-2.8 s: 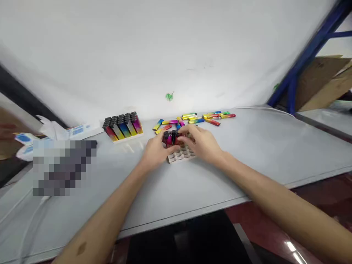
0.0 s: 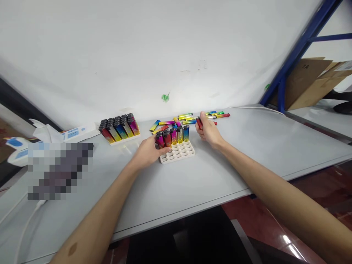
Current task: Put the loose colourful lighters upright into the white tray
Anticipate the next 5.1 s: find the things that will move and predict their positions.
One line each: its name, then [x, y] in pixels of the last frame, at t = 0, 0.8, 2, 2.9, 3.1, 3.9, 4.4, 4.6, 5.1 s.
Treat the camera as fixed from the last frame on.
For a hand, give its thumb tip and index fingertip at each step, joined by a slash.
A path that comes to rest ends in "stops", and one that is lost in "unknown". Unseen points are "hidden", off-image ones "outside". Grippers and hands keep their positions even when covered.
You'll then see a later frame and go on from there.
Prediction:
red and gold lighter: hidden [201, 127] [189, 131] [178, 140] [174, 140] stops
red and gold lighter: [208, 116] [208, 116] [208, 116] [208, 116] [207, 117] [202, 118] [200, 126] [198, 126] [203, 126]

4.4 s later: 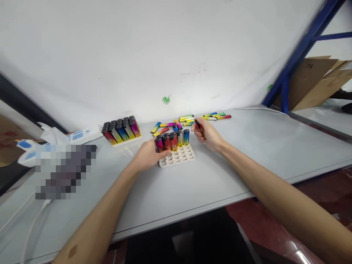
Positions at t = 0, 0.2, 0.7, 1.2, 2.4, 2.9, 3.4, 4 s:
red and gold lighter: [200, 128] [198, 129] [203, 129] [202, 128] [181, 141] stops
right hand: [195, 119]/[193, 129] [195, 115]/[193, 128] [201, 113]/[202, 131] [199, 115]/[202, 132] [181, 139]/[184, 134] [180, 140]/[183, 136] [195, 122]/[195, 124] [208, 126]/[210, 121]

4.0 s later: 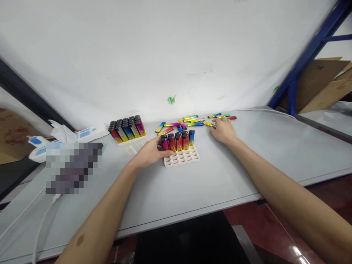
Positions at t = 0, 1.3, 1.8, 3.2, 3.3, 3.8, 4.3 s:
silver and gold lighter: [210, 124] [206, 127] [202, 129] [205, 128] [204, 127] [193, 138] [192, 139]
right hand: [212, 127]/[214, 121] [202, 118]/[201, 124] [199, 115]/[196, 130] [202, 116]/[202, 132] [202, 114]/[198, 129] [193, 131]/[196, 134] [191, 136]/[192, 132]

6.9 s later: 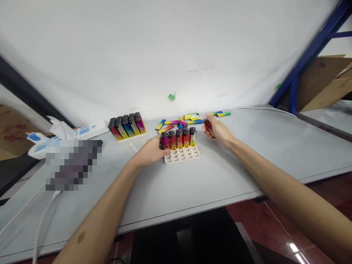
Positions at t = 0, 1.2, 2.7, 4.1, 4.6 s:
red and gold lighter: [209, 128] [214, 123] [165, 142] stops
green and gold lighter: [224, 114] [224, 114] [224, 114] [221, 124] [211, 119]
left hand: [169, 150]/[171, 143] [167, 150]/[167, 142] [172, 154]/[170, 146] [171, 153]/[167, 146] [171, 154]/[165, 148]
right hand: [206, 111]/[205, 131] [211, 113]/[215, 125] [171, 136]/[172, 135] [219, 126]/[223, 125] [209, 121]/[209, 122]

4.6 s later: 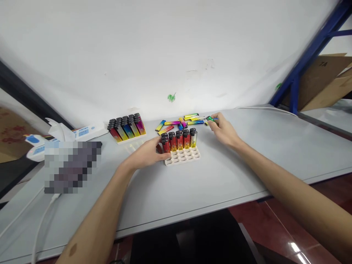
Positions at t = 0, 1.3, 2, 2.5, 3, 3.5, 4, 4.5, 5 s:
green and gold lighter: [212, 120] [211, 128] [211, 129] [206, 130] [204, 125] [173, 147] stops
blue and gold lighter: [213, 116] [213, 116] [213, 116] [213, 116] [213, 116] [213, 116] [213, 116] [213, 124] [212, 127]
left hand: [171, 155]/[165, 149] [172, 155]/[169, 146] [172, 155]/[169, 146] [173, 156]/[170, 145] [173, 156]/[171, 145] [172, 156]/[172, 146] [177, 151]/[173, 135] [178, 152]/[171, 130] [178, 151]/[171, 130]
right hand: [209, 121]/[209, 122] [209, 120]/[212, 131] [208, 121]/[211, 133] [202, 122]/[208, 130] [203, 121]/[208, 115] [169, 150]/[170, 145] [185, 134]/[184, 130] [209, 124]/[210, 124] [213, 131]/[213, 126]

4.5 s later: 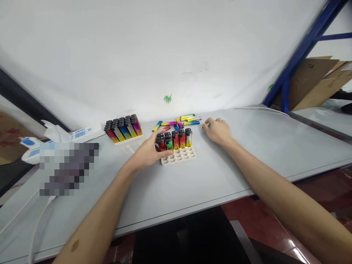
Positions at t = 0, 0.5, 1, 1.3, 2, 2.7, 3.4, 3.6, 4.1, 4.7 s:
blue and gold lighter: [208, 124] [208, 127] [198, 127] [196, 123] [199, 125] [203, 127] [202, 128] [200, 128] [188, 134] [177, 144]
left hand: [174, 152]/[167, 130] [174, 150]/[167, 130] [175, 151]/[169, 133] [175, 151]/[169, 138] [174, 151]/[168, 139] [174, 151]/[168, 140] [174, 151]/[168, 140] [174, 151]/[168, 140] [174, 153]/[168, 131] [177, 152]/[162, 125]
right hand: [204, 124]/[206, 124] [209, 130]/[209, 126] [197, 128]/[192, 127] [195, 122]/[189, 125] unknown

